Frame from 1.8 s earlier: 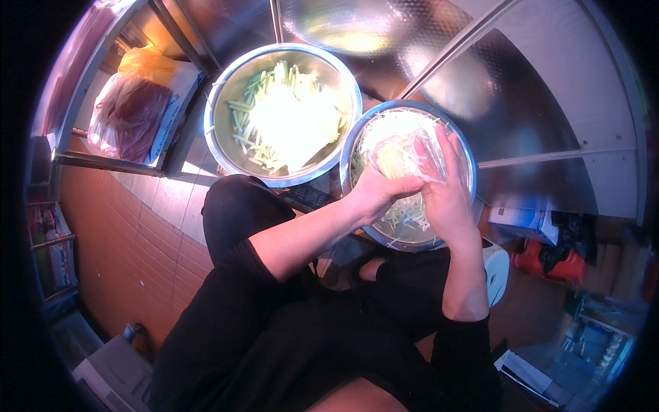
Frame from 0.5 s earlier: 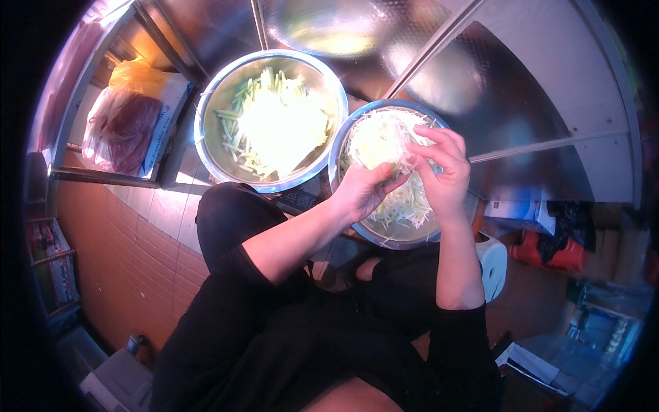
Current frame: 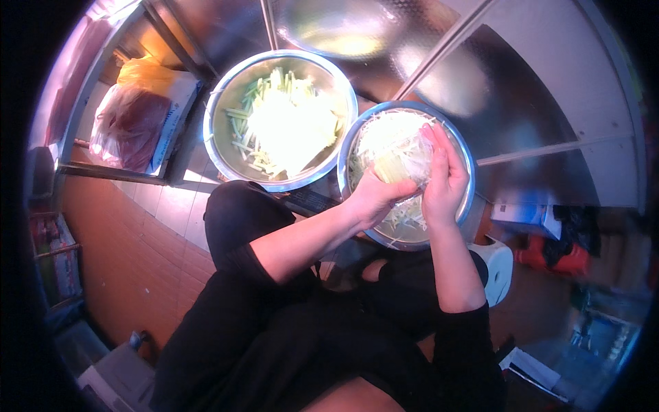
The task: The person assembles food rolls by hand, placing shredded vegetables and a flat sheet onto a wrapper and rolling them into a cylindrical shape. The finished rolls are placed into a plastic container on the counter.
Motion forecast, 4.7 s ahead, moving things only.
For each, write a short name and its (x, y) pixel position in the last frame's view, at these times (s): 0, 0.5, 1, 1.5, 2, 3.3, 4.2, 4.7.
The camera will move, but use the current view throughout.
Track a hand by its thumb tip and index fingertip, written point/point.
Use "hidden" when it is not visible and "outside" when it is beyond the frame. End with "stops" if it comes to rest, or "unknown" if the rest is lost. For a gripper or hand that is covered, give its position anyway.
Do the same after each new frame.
clear plastic clamshell container: (404, 163) (426, 168) (430, 167) (400, 150) outside hidden hidden hidden
clear plastic clamshell container: (288, 130) (288, 130) (288, 130) (288, 130) (288, 130) (285, 133) (292, 104) (349, 100)
left hand: (417, 183)/(416, 147) (422, 186)/(425, 166) (427, 192)/(432, 168) (399, 155)/(385, 130) (399, 172)/(402, 146) (425, 226)/(426, 221) (417, 201)/(416, 203) (352, 109)/(368, 103)
right hand: (438, 151)/(433, 127) (453, 169)/(449, 161) (458, 152)/(463, 162) (423, 186)/(434, 160) unknown

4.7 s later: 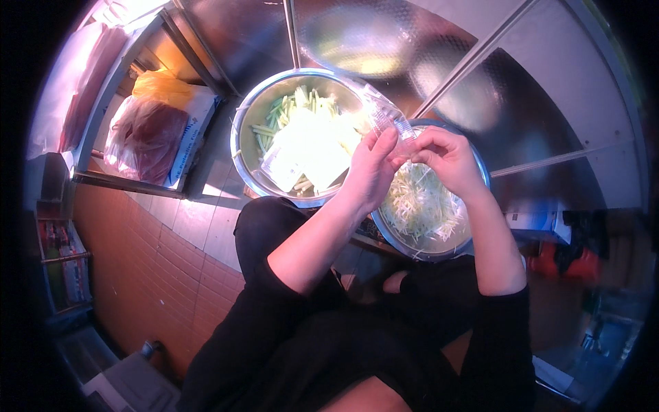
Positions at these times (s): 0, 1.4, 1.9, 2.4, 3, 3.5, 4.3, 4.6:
clear plastic clamshell container: (383, 119) (363, 105) (373, 105) (387, 146) (396, 172) (397, 173) (406, 175) (403, 174)
handful of shredded white vegetables: hidden hidden (434, 196) (434, 194) (428, 178) (423, 176) stops
left hand: (388, 129)/(398, 122) (371, 140)/(352, 94) (378, 139)/(375, 112) (396, 151)/(390, 124) (405, 184)/(401, 162) (403, 180)/(401, 158) (408, 184)/(408, 158) (398, 177)/(399, 161)
right hand: (414, 156)/(413, 151) (402, 203)/(425, 189) (417, 212)/(428, 193) (428, 205)/(434, 187) (420, 202)/(443, 160) (448, 194)/(455, 189) (430, 202)/(447, 176) (440, 195)/(446, 187)

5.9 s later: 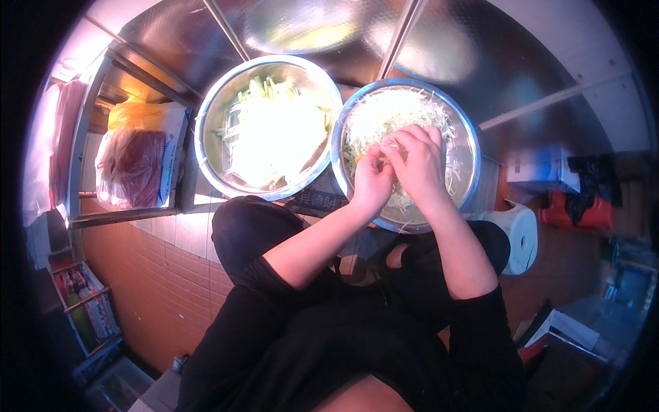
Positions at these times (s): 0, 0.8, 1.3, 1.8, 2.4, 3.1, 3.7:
clear plastic clamshell container: (381, 149) (384, 144) (378, 135) (382, 142) (386, 147) (392, 147) hidden
handful of shredded white vegetables: (391, 141) (403, 143) (395, 132) (392, 140) (396, 145) (404, 143) hidden
left hand: (394, 161)/(396, 147) (383, 158)/(382, 125) (383, 154)/(376, 116) (393, 162)/(385, 125) (379, 136)/(390, 124) (400, 164)/(393, 127) (439, 173)/(453, 177)
right hand: (385, 149)/(391, 140) (406, 159)/(426, 121) (424, 154)/(427, 150) (385, 154)/(404, 115) (392, 169)/(409, 115) (434, 120)/(423, 107) (307, 118)/(310, 112)

